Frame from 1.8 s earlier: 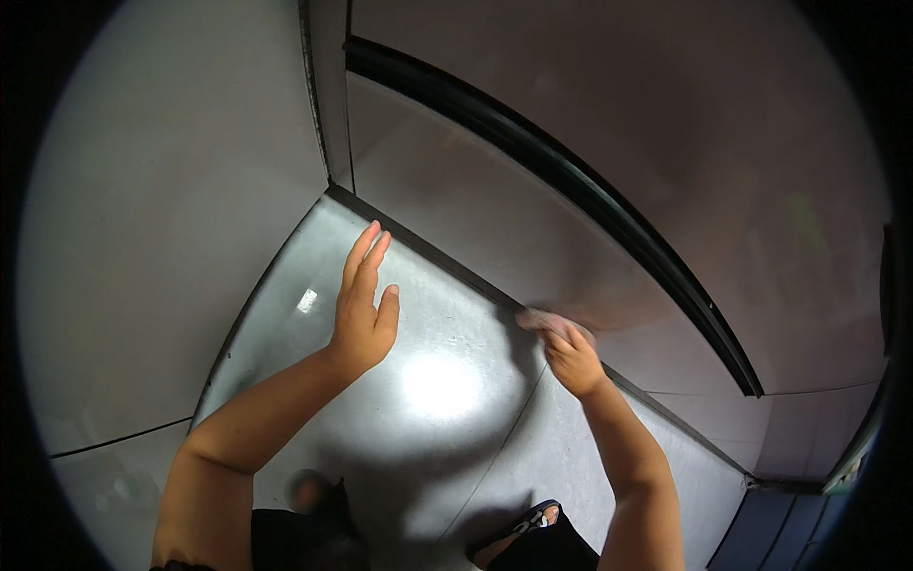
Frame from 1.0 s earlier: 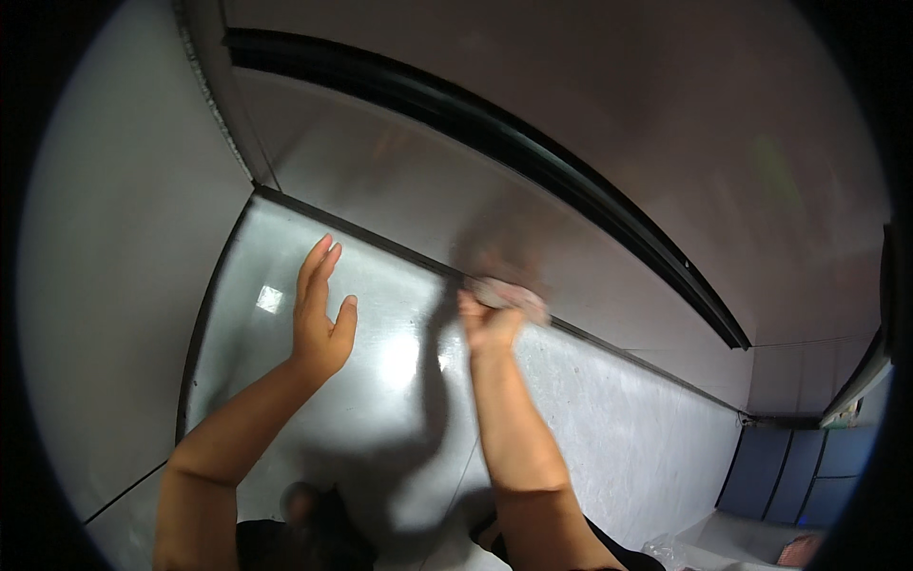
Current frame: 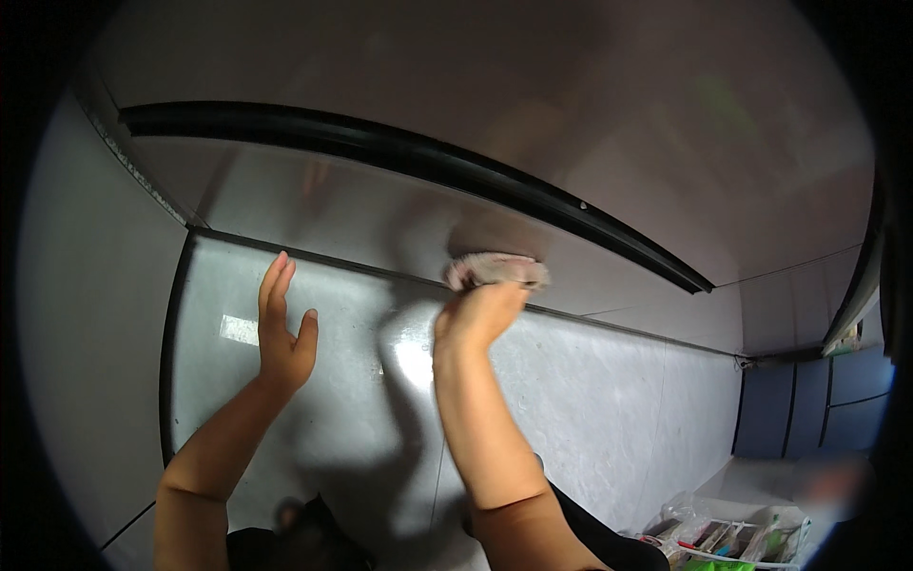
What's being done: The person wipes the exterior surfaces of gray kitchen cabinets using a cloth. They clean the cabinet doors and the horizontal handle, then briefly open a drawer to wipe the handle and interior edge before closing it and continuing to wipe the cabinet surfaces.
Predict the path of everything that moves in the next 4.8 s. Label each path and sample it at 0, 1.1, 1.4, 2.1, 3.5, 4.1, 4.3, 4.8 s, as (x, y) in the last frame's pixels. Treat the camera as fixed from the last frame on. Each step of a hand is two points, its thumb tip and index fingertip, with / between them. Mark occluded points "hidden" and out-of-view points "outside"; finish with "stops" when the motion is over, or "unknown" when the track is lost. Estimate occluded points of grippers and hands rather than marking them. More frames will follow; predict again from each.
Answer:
pink and beige cleaning cloth: (496, 271) (525, 278) (509, 269) (454, 239) (341, 215) (325, 183) (355, 231) (235, 145)
left hand: (303, 311)/(291, 265) (259, 334)/(239, 285) (264, 325)/(244, 276) (294, 261)/(282, 204) (250, 306)/(232, 258) (242, 301)/(223, 257) (246, 306)/(227, 262) (228, 308)/(207, 267)
right hand: (520, 263)/(513, 260) (547, 281)/(544, 268) (501, 269)/(544, 274) (427, 244)/(446, 229) (320, 264)/(293, 239) (309, 231)/(282, 203) (347, 274)/(327, 251) (229, 214)/(206, 186)

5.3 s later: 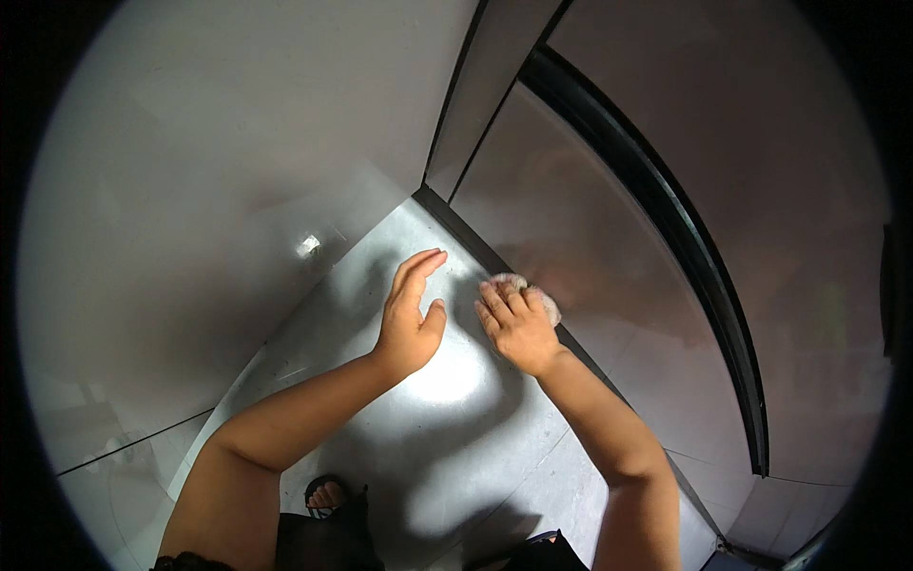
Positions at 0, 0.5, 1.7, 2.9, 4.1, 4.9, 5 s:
pink and beige cleaning cloth: (525, 293) (498, 259) (654, 328) (641, 418) (641, 420) (684, 430) (707, 408)
left hand: (433, 301)/(445, 255) (439, 307)/(451, 260) (503, 340)/(528, 296) (499, 346)/(526, 305) (621, 361)/(625, 283) (626, 373)/(628, 298) (630, 371)/(626, 296)
right hand: (493, 323)/(483, 303) (477, 286)/(478, 273) (609, 339)/(614, 332) (609, 440)/(608, 427) (616, 438)/(617, 428) (653, 457)/(657, 451) (671, 435)/(679, 427)

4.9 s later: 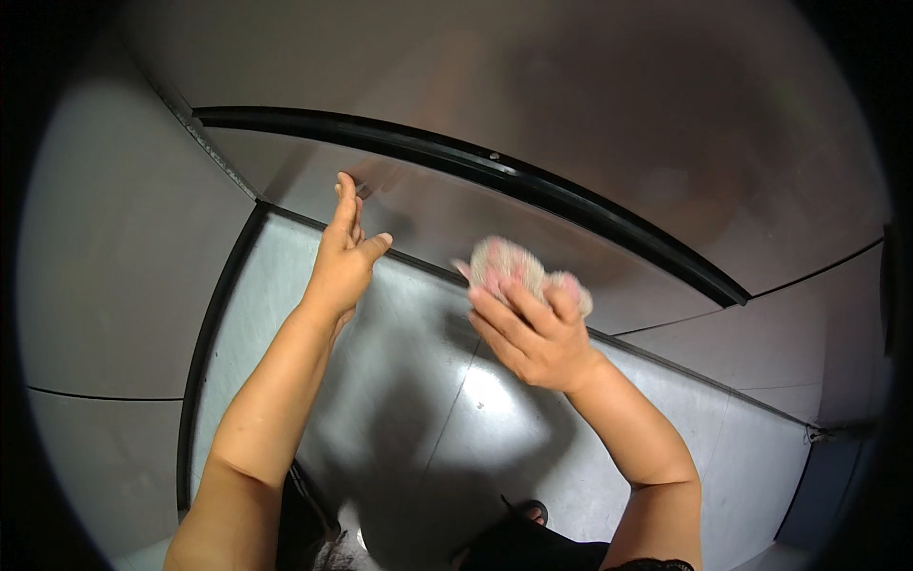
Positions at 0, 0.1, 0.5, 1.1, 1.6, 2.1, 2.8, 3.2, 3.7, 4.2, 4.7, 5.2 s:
pink and beige cleaning cloth: (524, 277) (511, 228) (564, 320) (562, 314) (599, 326) (565, 257) (600, 271) (625, 335) (596, 337) (566, 324) (703, 317) (774, 329)
left hand: (383, 240)/(346, 180) (383, 236)/(344, 179) (391, 231)/(350, 177) (417, 229)/(369, 171) (496, 294)/(460, 216) (487, 298)/(458, 222) (484, 292)/(458, 216) (484, 292)/(461, 220) (492, 287)/(463, 214) (476, 298)/(462, 221) (541, 329)/(517, 245) (643, 373)/(666, 298)
right hand: (496, 328)/(483, 314) (476, 283)/(462, 265) (536, 349)/(537, 344) (544, 347)/(538, 332) (586, 357)/(579, 346) (530, 289)/(525, 271) (570, 305)/(562, 291) (600, 363)/(595, 357) (574, 364)/(574, 358) (553, 348)/(549, 340) (682, 326)/(698, 314) (747, 334)/(783, 323)

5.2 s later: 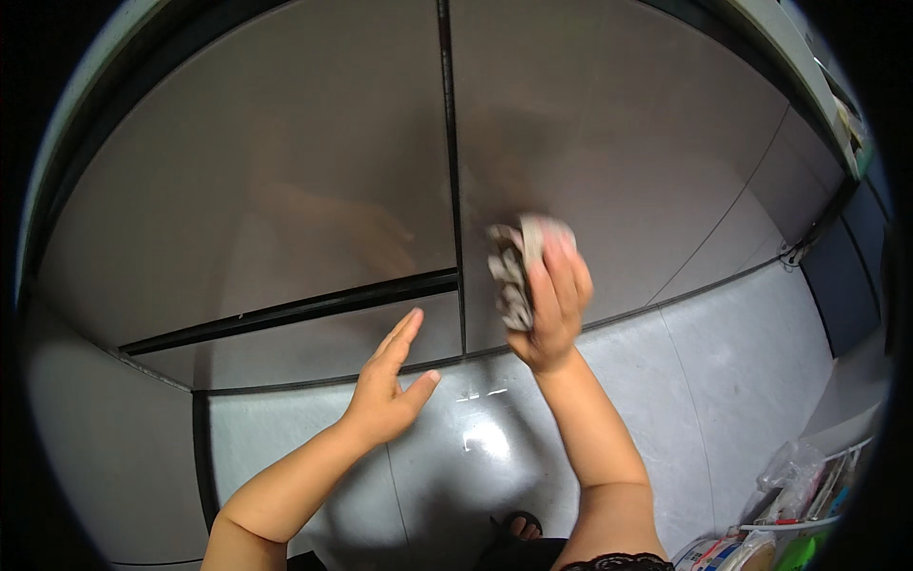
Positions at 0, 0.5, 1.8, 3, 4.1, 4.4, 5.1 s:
pink and beige cleaning cloth: (525, 266) (512, 326) (514, 310) (587, 146) (544, 240) (552, 254) (575, 244)
left hand: (434, 379)/(418, 314) (420, 363)/(433, 316) (408, 258)/(444, 197) (472, 243)/(496, 167) (469, 246)/(506, 156) (464, 244)/(502, 146) (486, 248)/(507, 149)
right hand: (507, 288)/(518, 256) (506, 348)/(495, 332) (522, 332)/(511, 310) (522, 183)/(574, 140) (520, 263)/(520, 238) (514, 275)/(540, 251) (534, 267)/(568, 244)

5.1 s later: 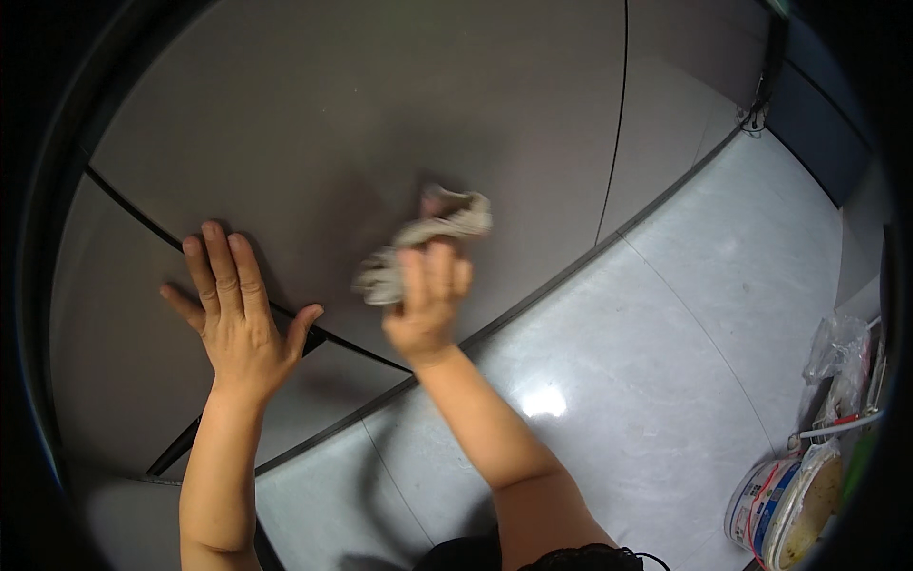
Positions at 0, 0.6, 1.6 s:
pink and beige cleaning cloth: (425, 240) (451, 79) (572, 228)
left hand: (315, 300)/(233, 234) (330, 290)/(287, 199) unknown
right hand: (399, 282)/(407, 248) (406, 134)/(425, 66) (563, 223)/(579, 212)

